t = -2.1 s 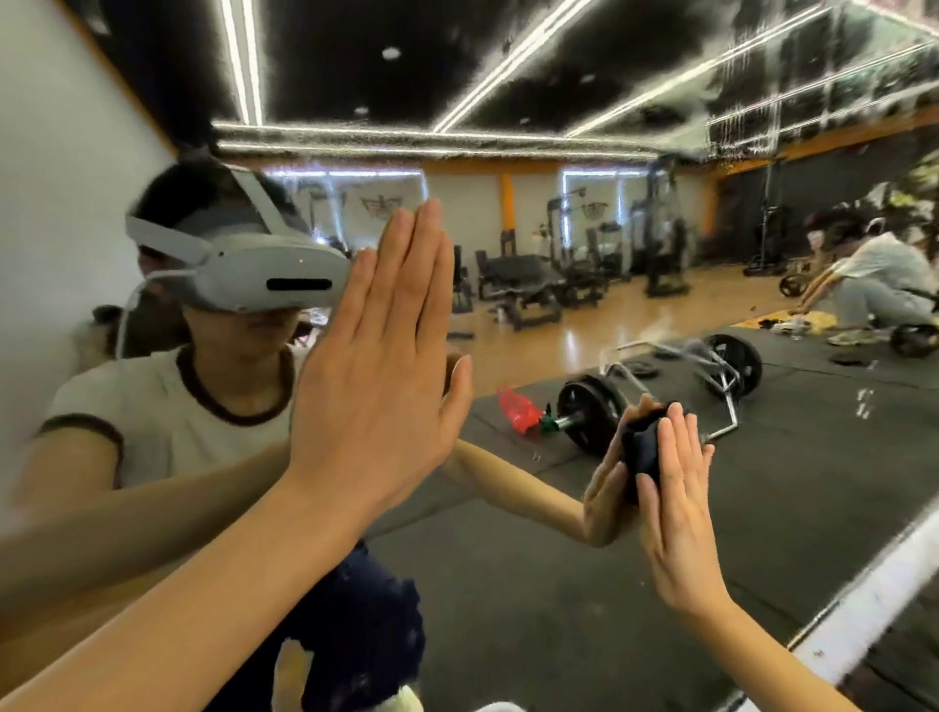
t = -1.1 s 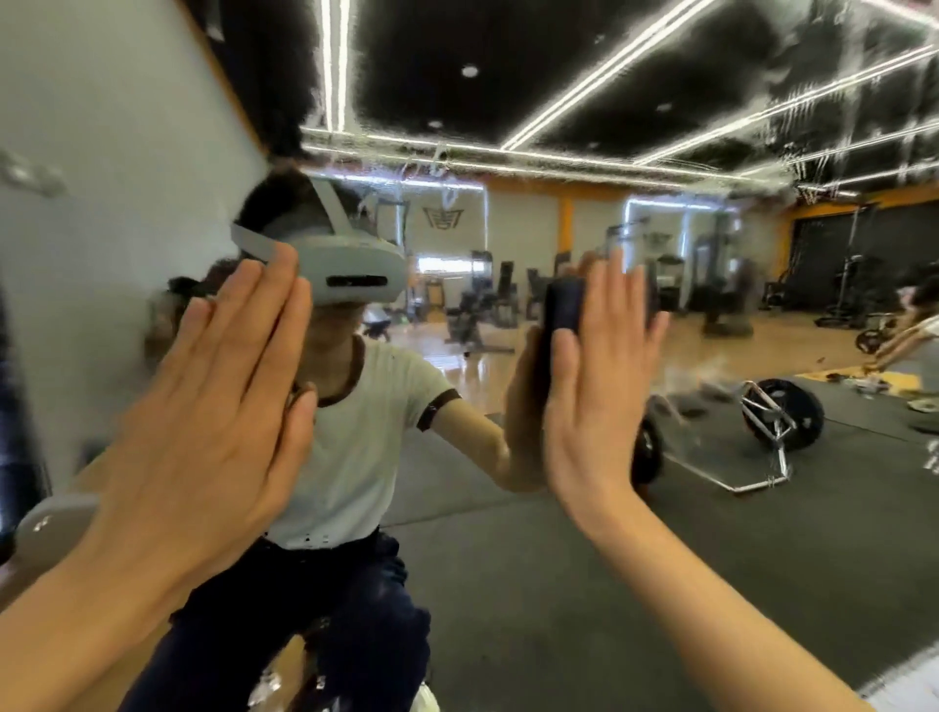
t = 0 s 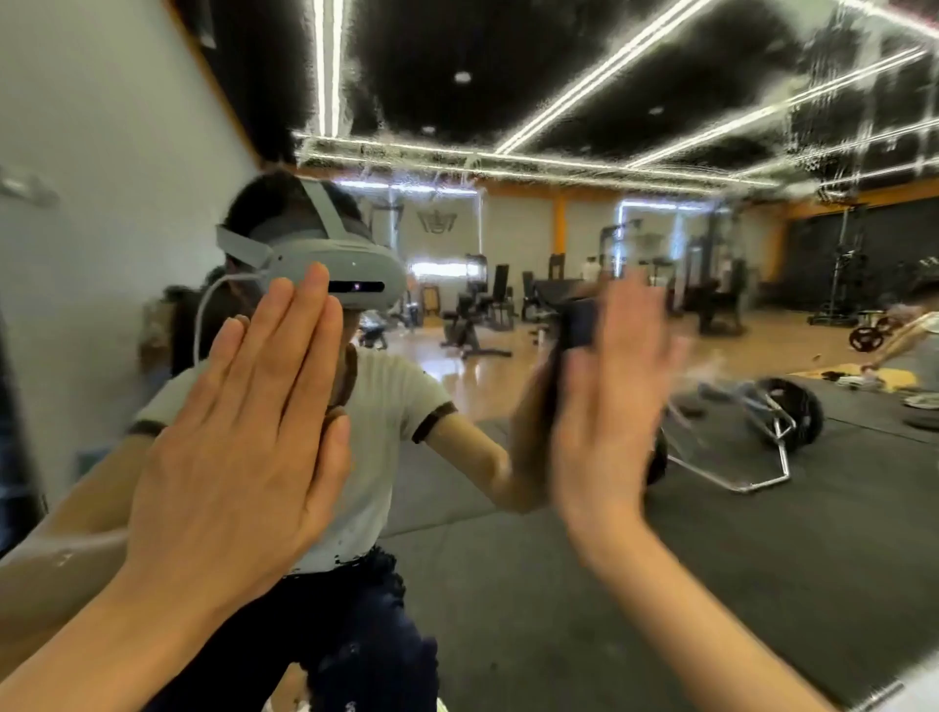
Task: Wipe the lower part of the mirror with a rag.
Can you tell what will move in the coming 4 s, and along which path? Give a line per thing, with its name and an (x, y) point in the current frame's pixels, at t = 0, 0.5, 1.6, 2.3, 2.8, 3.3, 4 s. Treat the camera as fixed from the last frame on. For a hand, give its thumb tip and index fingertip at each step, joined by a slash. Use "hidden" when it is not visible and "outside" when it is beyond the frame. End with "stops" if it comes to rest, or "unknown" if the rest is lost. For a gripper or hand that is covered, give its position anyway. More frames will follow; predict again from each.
dark folded rag: (584, 345) (663, 382) hidden (377, 367) (315, 280) (292, 190) (61, 291)
left hand: (339, 396)/(317, 281) (341, 401)/(318, 282) (145, 403)/(100, 273) (152, 408)/(107, 273) (63, 429)/(12, 276) (55, 422)/(20, 289) outside
right hand: (584, 354)/(632, 277) (660, 384)/(705, 339) unknown

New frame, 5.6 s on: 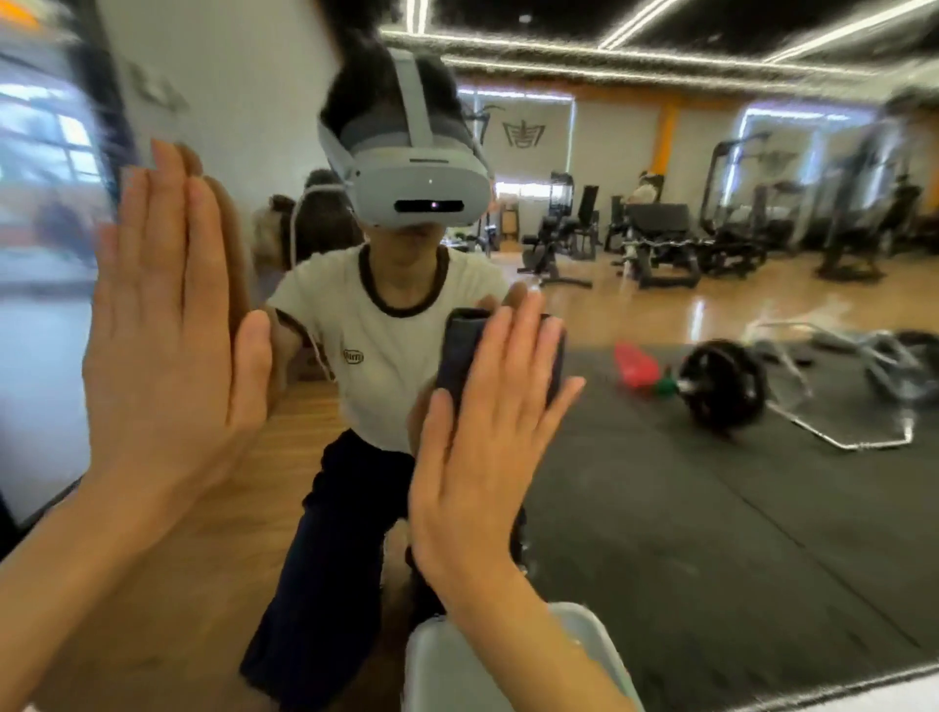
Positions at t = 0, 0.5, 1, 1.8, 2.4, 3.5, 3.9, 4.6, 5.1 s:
dark folded rag: (496, 360) (453, 368) (410, 376) (303, 364) (370, 272) (303, 152) outside outside outside

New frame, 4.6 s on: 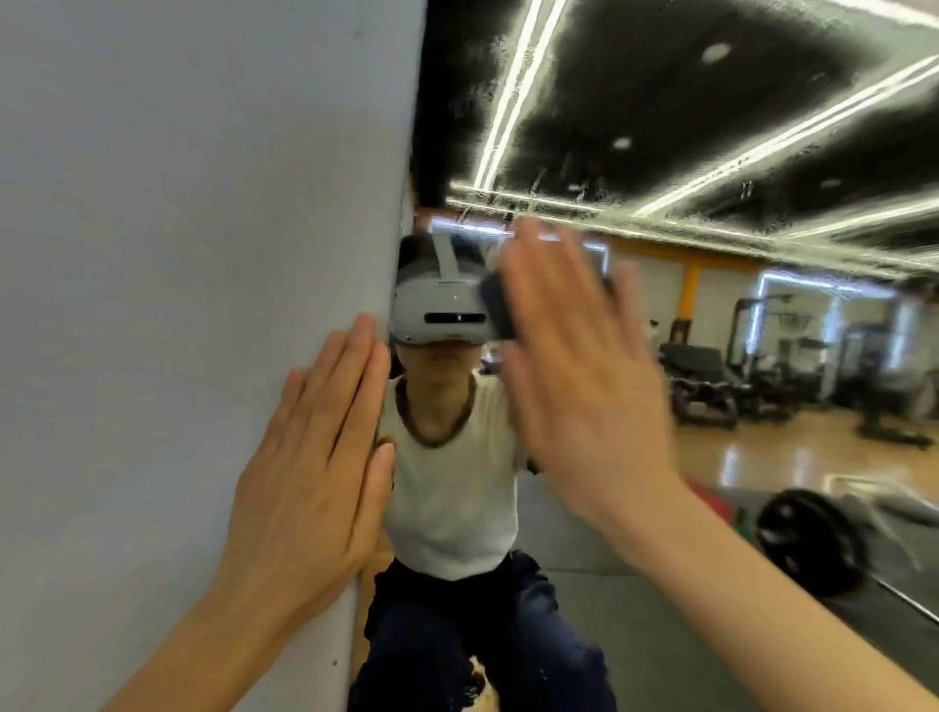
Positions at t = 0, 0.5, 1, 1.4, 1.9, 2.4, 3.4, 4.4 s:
dark folded rag: (528, 305) (440, 257) (475, 271) (435, 347) (426, 428) (408, 534) (451, 624) outside
left hand: (381, 427)/(368, 329) (382, 430)/(370, 332) (361, 442)/(354, 345) (346, 463)/(336, 373) (329, 527)/(324, 445) (322, 559)/(317, 469) (340, 579)/(342, 492) (393, 646)/(398, 568)
right hand: (527, 334)/(534, 239) (428, 299)/(428, 203) (446, 301)/(467, 210) (411, 378)/(422, 287) (396, 453)/(423, 372) (374, 563)/(395, 479) (413, 652)/(459, 567) outside/(592, 666)

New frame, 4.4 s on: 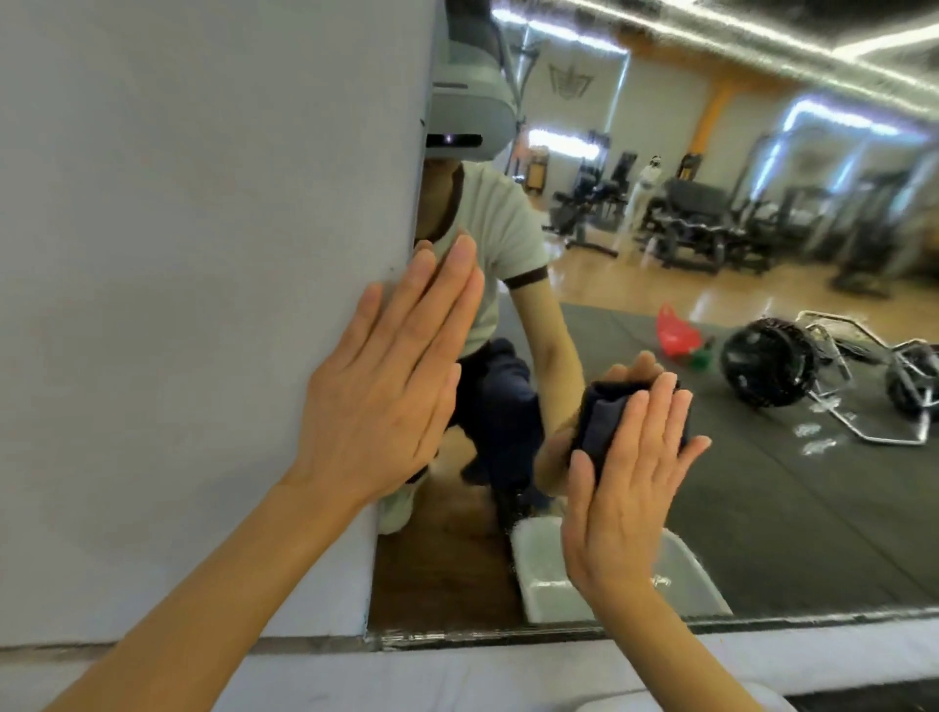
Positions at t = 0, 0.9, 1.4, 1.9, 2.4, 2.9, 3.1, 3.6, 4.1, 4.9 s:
dark folded rag: (624, 429) (749, 342) (823, 315) (835, 337) (815, 400) (891, 410) (827, 414) (807, 463) (844, 402) (832, 417)
left hand: (443, 347)/(456, 255) (458, 348)/(456, 247) (581, 353)/(576, 255) (568, 349)/(568, 251) (615, 368)/(620, 267) (688, 384)/(719, 300) (695, 387)/(715, 301) (680, 387)/(713, 300) (681, 388)/(712, 304) (674, 388)/(702, 304)
right hand: (592, 436)/(642, 372) (734, 351)/(782, 281) (815, 320)/(869, 256) (825, 336)/(885, 276) (790, 401)/(855, 346) (885, 407)/outside (810, 411)/(876, 371) (773, 473)/(806, 431) (821, 406)/(849, 365) (799, 433)/(819, 386)

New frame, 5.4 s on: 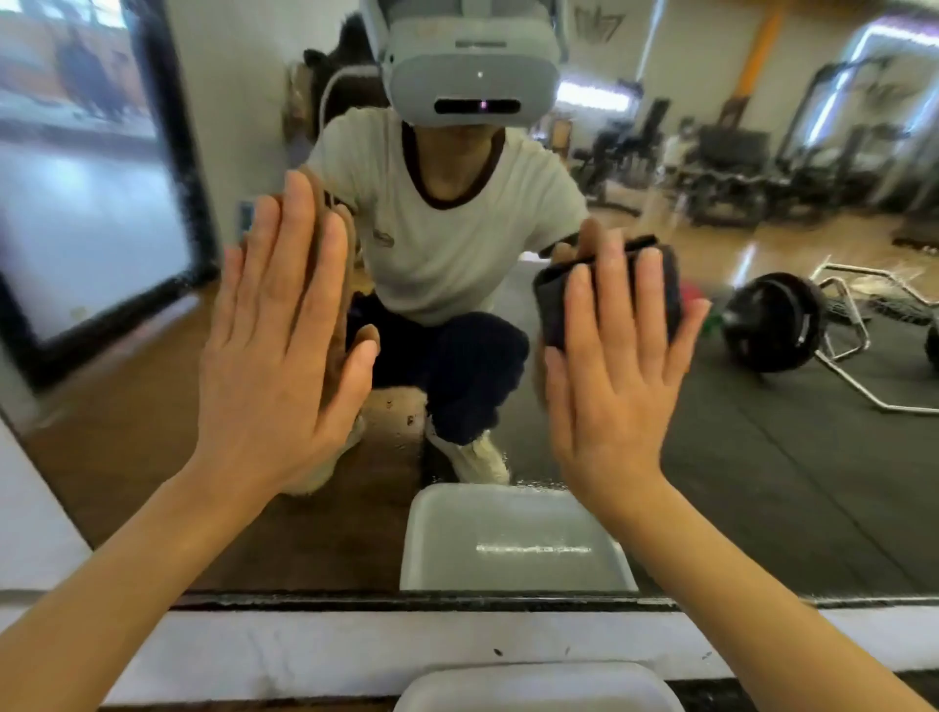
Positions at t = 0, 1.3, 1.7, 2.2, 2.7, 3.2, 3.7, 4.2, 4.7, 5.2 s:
dark folded rag: (606, 301) (530, 358) (582, 396) (602, 392) (783, 249) (788, 330) (762, 361) (775, 349) (912, 342) outside
left hand: (366, 313)/(309, 200) (372, 317)/(375, 222) (388, 327)/(371, 218) (393, 333)/(376, 217) (384, 329)/(338, 198) (504, 347)/(524, 235) (521, 347)/(522, 240) (531, 351)/(539, 240) (674, 321)/(705, 199) (660, 318)/(692, 202)
right hand: (563, 324)/(595, 255) (504, 384)/(493, 324) (546, 417)/(557, 356) (562, 405)/(579, 342) (783, 231)/(872, 172) (765, 333)/(834, 267) (720, 374)/(763, 305) (728, 367)/(784, 293) (881, 344)/outside (930, 294)/outside

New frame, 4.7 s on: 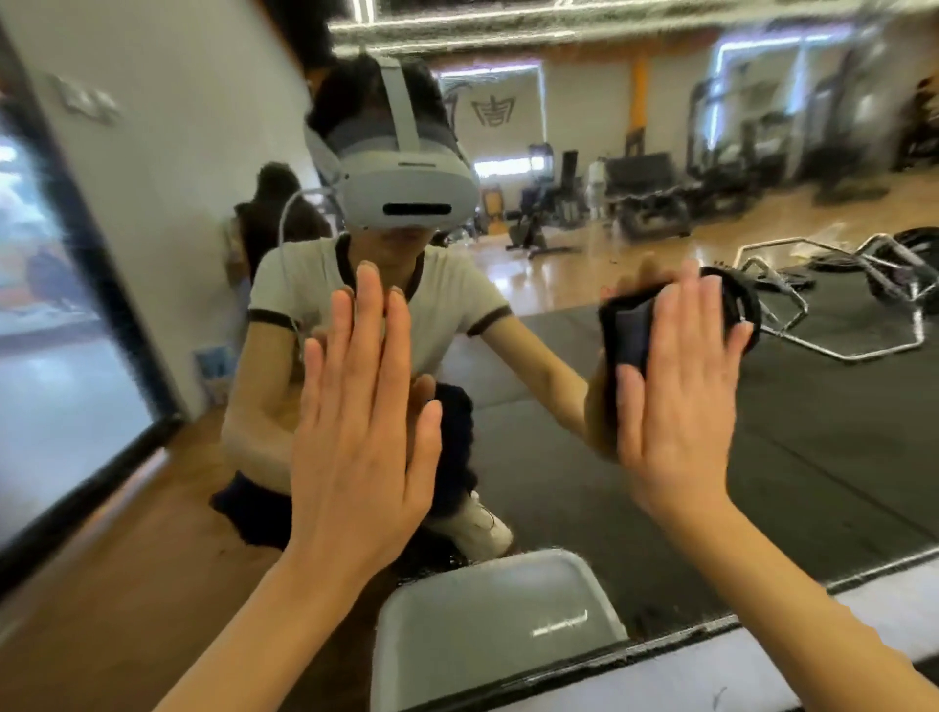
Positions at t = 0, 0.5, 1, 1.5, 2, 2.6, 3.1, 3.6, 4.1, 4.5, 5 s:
dark folded rag: (653, 338) (665, 285) (673, 251) (665, 347) (687, 384) (854, 326) (850, 272) (858, 273) (734, 291) (833, 223) (895, 190)
left hand: (421, 387)/(376, 284) (415, 387)/(376, 288) (424, 387)/(377, 289) (508, 383)/(490, 276) (569, 364)/(577, 271) (658, 360)/(672, 269) (670, 360)/(677, 266) (693, 365)/(692, 259) (690, 347)/(683, 252) (702, 348)/(690, 258) (733, 403)/(734, 304)
right hand: (631, 347)/(680, 271) (650, 292)/(685, 215) (659, 257)/(699, 171) (643, 370)/(664, 295) (662, 414)/(667, 351) (854, 321)/(904, 260) (850, 266)/(911, 204) (850, 270)/(929, 217) (711, 313)/(720, 237) (825, 220)/(867, 143) (902, 183)/outside

